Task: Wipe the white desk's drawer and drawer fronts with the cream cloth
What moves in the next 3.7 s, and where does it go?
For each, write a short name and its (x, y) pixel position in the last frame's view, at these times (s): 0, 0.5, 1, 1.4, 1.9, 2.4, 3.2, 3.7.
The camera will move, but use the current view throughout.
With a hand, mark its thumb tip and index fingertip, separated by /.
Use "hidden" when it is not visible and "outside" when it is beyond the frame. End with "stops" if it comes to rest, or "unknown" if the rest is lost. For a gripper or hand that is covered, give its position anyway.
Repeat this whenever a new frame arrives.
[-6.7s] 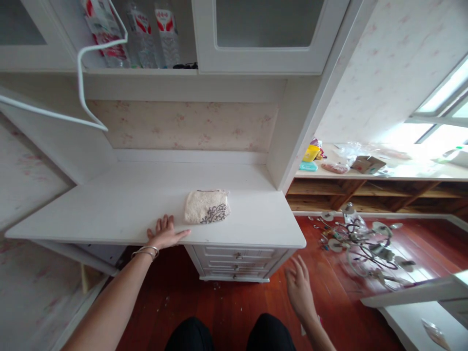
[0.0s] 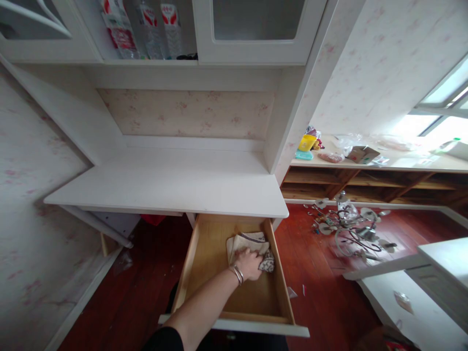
cream cloth with dark pattern: (250, 252) (251, 275) (221, 280) (218, 242) (246, 234) (249, 266) (233, 278) (215, 244)
left hand: (263, 272)/(263, 261) (263, 300)/(259, 289) (218, 306)/(230, 287) (214, 259)/(224, 244) (253, 252)/(258, 235) (262, 293)/(263, 283) (232, 301)/(243, 296) (213, 264)/(223, 246)

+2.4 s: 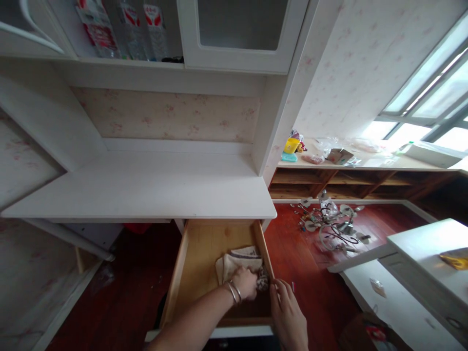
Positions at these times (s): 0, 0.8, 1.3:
cream cloth with dark pattern: (241, 270) (225, 283) (206, 250)
left hand: (255, 295)/(255, 285) (225, 308)/(235, 301) (205, 271)/(215, 252)

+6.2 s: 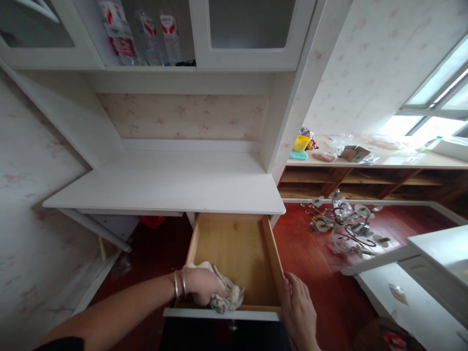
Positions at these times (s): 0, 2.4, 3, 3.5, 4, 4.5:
cream cloth with dark pattern: (218, 288) (257, 231) (263, 253) (255, 290) (200, 268) (207, 232)
left hand: (206, 303)/(219, 310) (265, 222)/(262, 222) (274, 266)/(273, 263) (245, 308)/(250, 305) (196, 268)/(193, 274) (206, 230)/(209, 230)
right hand: (285, 286)/(285, 277) (283, 281)/(279, 274) (280, 292)/(277, 287) (288, 296)/(280, 285) (287, 296)/(277, 284) (283, 293)/(276, 282)

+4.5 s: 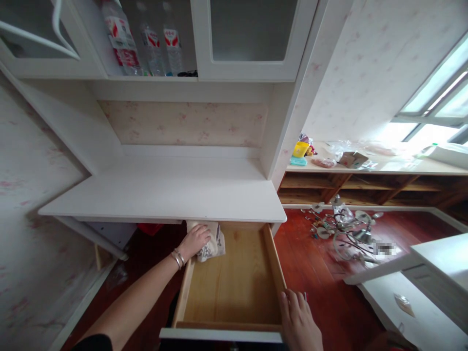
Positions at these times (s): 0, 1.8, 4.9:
cream cloth with dark pattern: (207, 241) (286, 317) (119, 321)
left hand: (206, 239)/(209, 239) outside/(307, 323) outside/(141, 311)
right hand: (286, 307)/(278, 295) (337, 305)/(331, 305) (307, 313)/(305, 307)

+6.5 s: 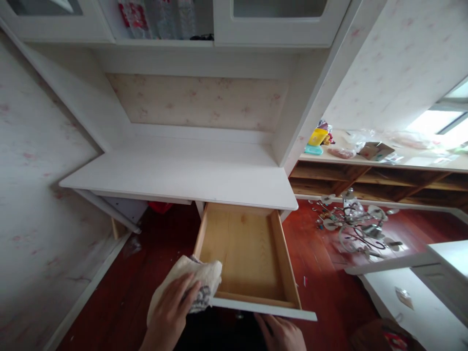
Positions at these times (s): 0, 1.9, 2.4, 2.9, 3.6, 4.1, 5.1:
cream cloth with dark pattern: (188, 285) (204, 234) (233, 222) (259, 211) (247, 221) (215, 211) hidden
white-fronted wooden drawer: (245, 258) (240, 211) stops
left hand: (182, 300)/(200, 285) (200, 224)/(202, 222) unknown
right hand: (259, 320)/(259, 323) (282, 189)/(289, 190) stops

